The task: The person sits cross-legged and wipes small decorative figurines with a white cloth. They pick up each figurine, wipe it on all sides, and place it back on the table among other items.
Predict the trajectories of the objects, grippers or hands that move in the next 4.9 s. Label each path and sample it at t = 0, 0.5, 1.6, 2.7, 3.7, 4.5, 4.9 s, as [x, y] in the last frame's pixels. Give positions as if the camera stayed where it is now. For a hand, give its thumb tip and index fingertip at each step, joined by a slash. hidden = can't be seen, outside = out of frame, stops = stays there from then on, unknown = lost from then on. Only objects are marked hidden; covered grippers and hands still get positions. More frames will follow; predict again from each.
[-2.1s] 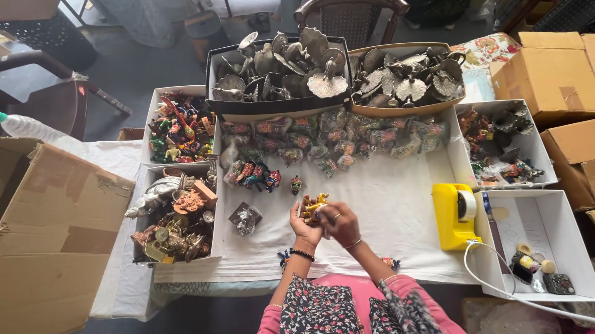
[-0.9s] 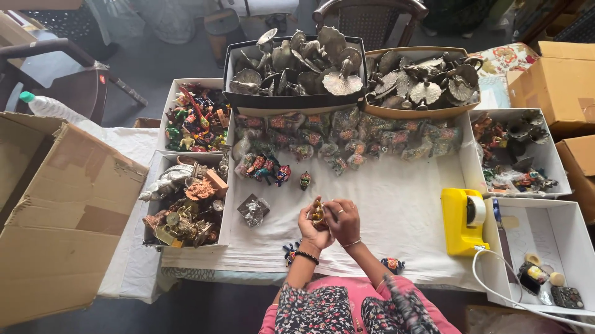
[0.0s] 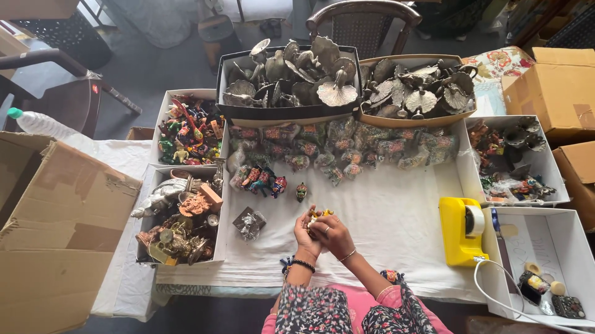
small white wiping cloth: [313, 224] [320, 215] [315, 229] [318, 228] hidden [321, 215] [326, 212]
left hand: [303, 213]/[313, 206] [304, 214]/[314, 206] [305, 218]/[315, 210] [304, 218]/[313, 210] [317, 216]/[318, 202] [306, 212]/[309, 203] [318, 211]/[320, 200]
right hand: [314, 230]/[315, 224] [319, 221]/[319, 216] [319, 233]/[319, 226] [320, 230]/[321, 224] [324, 226]/[326, 211] [327, 225]/[322, 214] [335, 221]/[329, 212]

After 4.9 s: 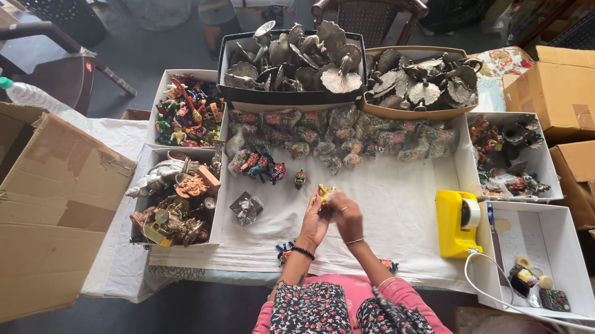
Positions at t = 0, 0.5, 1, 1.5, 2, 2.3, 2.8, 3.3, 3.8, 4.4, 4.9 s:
yellow painted elephant figurine: [323, 197] [325, 197] [333, 195] [329, 197] [337, 196] [333, 198] stops

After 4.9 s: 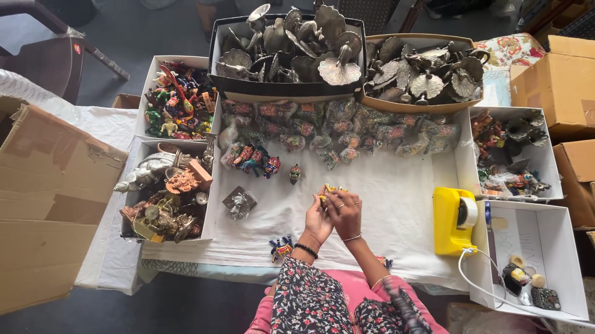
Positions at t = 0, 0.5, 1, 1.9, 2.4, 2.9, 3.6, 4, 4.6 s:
yellow painted elephant figurine: [327, 194] [326, 194] [327, 198] [320, 205] [334, 206] [336, 171] [331, 171] [329, 179] [329, 184]
small white wiping cloth: hidden hidden hidden hidden [333, 215] [336, 183] [329, 176] [332, 170] [337, 187]
left hand: [312, 194]/[325, 184] [311, 193]/[324, 184] [314, 195]/[327, 186] [322, 200]/[323, 194] [321, 203]/[324, 198] [323, 170]/[327, 163] [317, 175]/[326, 167] [319, 179]/[326, 170] [314, 177]/[324, 177]
right hand: [327, 203]/[327, 194] [328, 203]/[329, 196] [328, 204]/[328, 196] [328, 206]/[327, 200] outside [593, 297]/[554, 288] [333, 183]/[331, 170] [338, 175]/[338, 167] [347, 181]/[347, 181]

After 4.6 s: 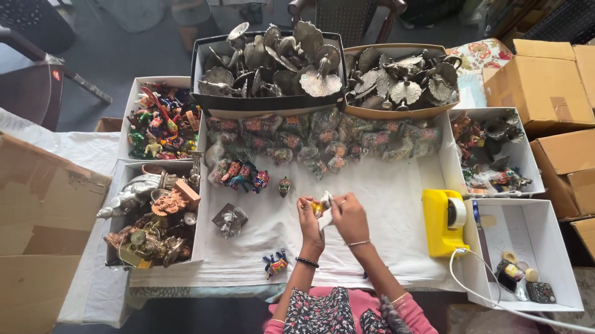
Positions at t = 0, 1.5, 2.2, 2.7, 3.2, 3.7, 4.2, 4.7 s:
yellow painted elephant figurine: [317, 207] [326, 211] [326, 203] [333, 211] [342, 219] [339, 215] [333, 215] [326, 208]
small white wiping cloth: [325, 210] [355, 190] [342, 225] [337, 202] [363, 192] [327, 207] [355, 228] [335, 212]
left hand: [301, 201]/[311, 200] [312, 193]/[320, 199] [326, 196]/[326, 197] [321, 196]/[337, 199] [332, 195]/[336, 202] [321, 205]/[326, 206] [316, 199]/[324, 204] [314, 202]/[323, 202]
right hand: [334, 204]/[335, 203] [359, 192]/[358, 188] [336, 205]/[336, 217] [331, 206]/[333, 197] [365, 181]/[365, 180] [327, 212]/[329, 215] [358, 205]/[356, 217] [343, 190]/[336, 198]

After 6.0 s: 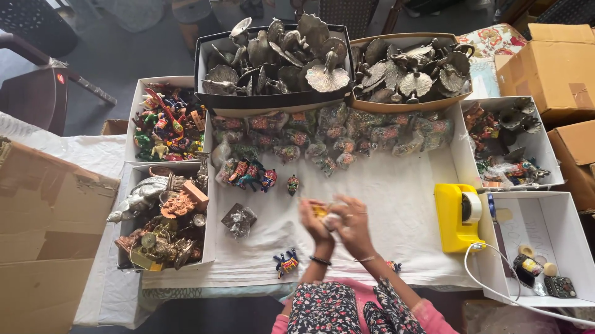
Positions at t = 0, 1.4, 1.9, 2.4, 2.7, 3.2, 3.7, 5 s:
yellow painted elephant figurine: [320, 212] [355, 200] hidden hidden hidden [336, 198] hidden [327, 203]
small white wiping cloth: [331, 221] [370, 226] [324, 204] [332, 196] [333, 194] [336, 181] [325, 197] [333, 206]
left hand: [303, 203]/[314, 202] [334, 194]/[347, 185] [319, 198]/[338, 190] [319, 190]/[333, 179] [323, 193]/[340, 181] [321, 191]/[341, 184] [318, 193]/[337, 183] [319, 195]/[334, 192]
right hand: [339, 210]/[338, 215] [377, 183]/[367, 187] [327, 201]/[326, 191] [333, 194]/[337, 179] [341, 191]/[336, 182] [347, 178]/[343, 171] [331, 206]/[326, 188] [357, 195]/[353, 183]

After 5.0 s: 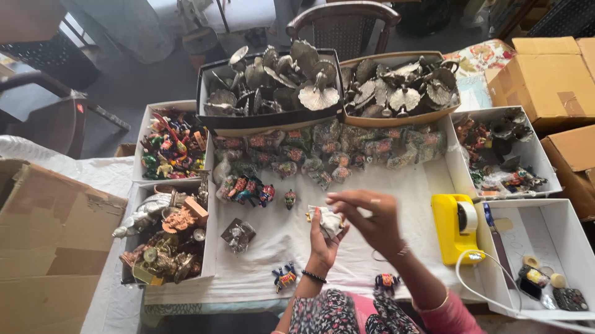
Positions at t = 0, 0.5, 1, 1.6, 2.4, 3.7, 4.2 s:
small white wiping cloth: [330, 222] [327, 223] [326, 222] [330, 219] [336, 215] [336, 244] [336, 236]
left hand: [316, 212]/[330, 209] [315, 213]/[327, 213] [312, 213]/[325, 215] [309, 212]/[333, 203] [317, 208]/[332, 192] [315, 212]/[338, 204] [314, 211]/[332, 203]

